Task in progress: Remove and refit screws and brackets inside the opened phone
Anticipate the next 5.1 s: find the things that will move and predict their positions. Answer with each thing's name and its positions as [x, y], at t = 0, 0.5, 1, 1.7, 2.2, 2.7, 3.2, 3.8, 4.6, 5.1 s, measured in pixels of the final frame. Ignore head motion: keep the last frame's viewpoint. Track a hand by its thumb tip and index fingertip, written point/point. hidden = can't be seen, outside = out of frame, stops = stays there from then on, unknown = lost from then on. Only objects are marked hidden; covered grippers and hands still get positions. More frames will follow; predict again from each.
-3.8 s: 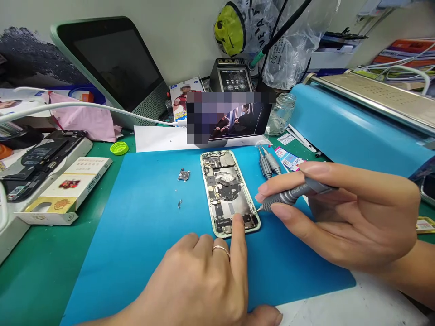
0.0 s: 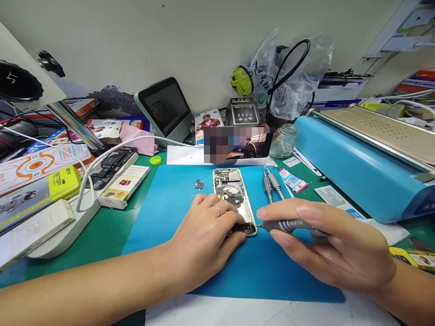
dark grey precision screwdriver: [289, 225] [290, 223] [290, 225] [301, 194] [283, 200] [279, 186] [273, 180] [272, 179] [272, 178] [269, 179]
small black and silver phone speaker module: [242, 227] [243, 228] [244, 230] [196, 192] [177, 191] [179, 190] [176, 190] [178, 189] stops
left hand: [245, 229]/[247, 226] [243, 230]/[247, 227] [238, 224]/[247, 226] [194, 189]/[195, 187] [175, 181]/[171, 182] [179, 186]/[175, 185] [182, 190]/[178, 185] stops
right hand: [278, 224]/[295, 196] [277, 225]/[293, 192] [277, 228]/[298, 199] [280, 202]/[300, 167] [276, 204]/[266, 178] [274, 192]/[261, 168] [269, 187]/[257, 160] [268, 187]/[255, 160] [270, 183]/[260, 162] [266, 186]/[253, 161]

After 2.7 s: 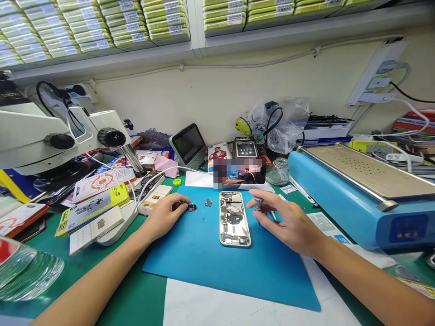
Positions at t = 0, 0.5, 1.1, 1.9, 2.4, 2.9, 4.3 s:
dark grey precision screwdriver: [259, 206] [257, 202] [257, 201] [257, 201] stops
right hand: [257, 211]/[246, 192] [255, 207]/[247, 187] [254, 207]/[246, 187] [254, 203]/[249, 189] [252, 206]/[244, 187] [252, 206]/[244, 185] [251, 205]/[248, 181]

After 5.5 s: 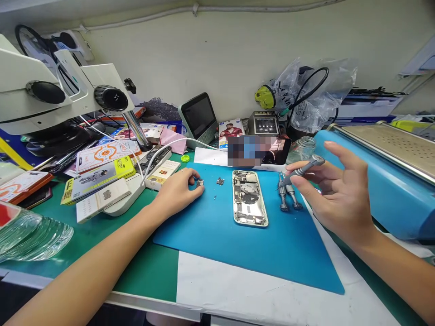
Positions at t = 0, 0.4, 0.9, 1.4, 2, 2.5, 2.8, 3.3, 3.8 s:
dark grey precision screwdriver: [302, 169] [302, 170] [287, 180] hidden hidden hidden [288, 191] [297, 188] [299, 187]
left hand: [202, 185]/[197, 179] [201, 184]/[196, 179] [202, 184]/[196, 179] [201, 184]/[197, 179] [202, 178]/[200, 181] [207, 179]/[205, 187] [209, 182]/[207, 189] stops
right hand: [291, 179]/[317, 143] [290, 179]/[309, 145] [283, 182]/[275, 172] [277, 195]/[267, 200] [276, 198]/[282, 203] [282, 195]/[279, 197] [305, 182]/[284, 185] [287, 192]/[281, 191] [286, 190]/[278, 186]

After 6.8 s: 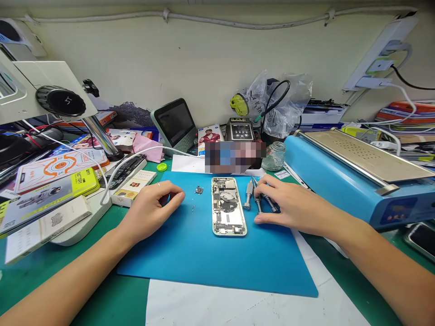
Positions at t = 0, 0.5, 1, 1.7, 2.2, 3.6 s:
dark grey precision screwdriver: [271, 203] hidden hidden hidden [241, 196] [239, 214]
grey precision screwdriver: [258, 203] [257, 195] [254, 192] [257, 189] stops
left hand: [185, 193]/[183, 202] [185, 194]/[183, 202] [185, 194]/[182, 202] [184, 194]/[182, 202] [185, 195]/[182, 202] [257, 220]/[258, 209]
right hand: [253, 219]/[254, 200] [252, 207]/[252, 198] [260, 215]/[248, 202] [258, 200]/[250, 204] [256, 199]/[247, 197] [253, 220]/[240, 212]

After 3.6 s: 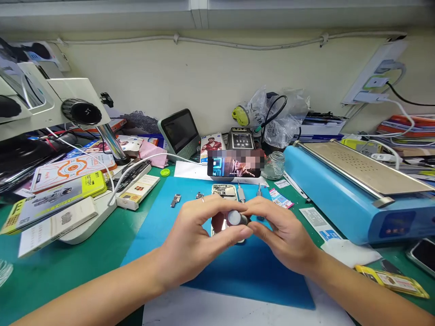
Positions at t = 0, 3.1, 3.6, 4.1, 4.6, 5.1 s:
dark grey precision screwdriver: [235, 219] [239, 218] [244, 185] [250, 199] [255, 210] [250, 206]
right hand: [249, 225]/[236, 218] [235, 243]/[225, 217] [255, 195]/[250, 165] [227, 243]/[201, 238] [255, 195]/[243, 199] [255, 204]/[246, 203]

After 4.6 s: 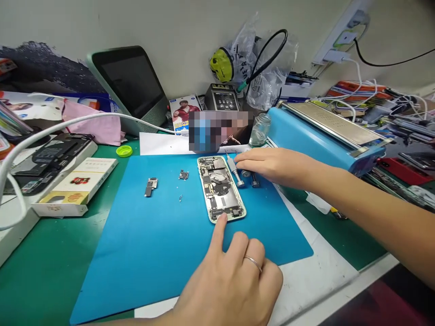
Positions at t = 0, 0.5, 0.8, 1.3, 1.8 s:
dark grey precision screwdriver: [255, 178] [255, 175] [255, 175] [275, 163] [296, 149]
left hand: [291, 310]/[257, 275] [298, 315]/[260, 277] [300, 324]/[258, 278] [256, 261]/[256, 274] [260, 255]/[259, 277]
right hand: [251, 163]/[235, 169] [255, 172]/[243, 173] [264, 178]/[253, 178] [271, 176]/[260, 180] [289, 146]/[290, 134]

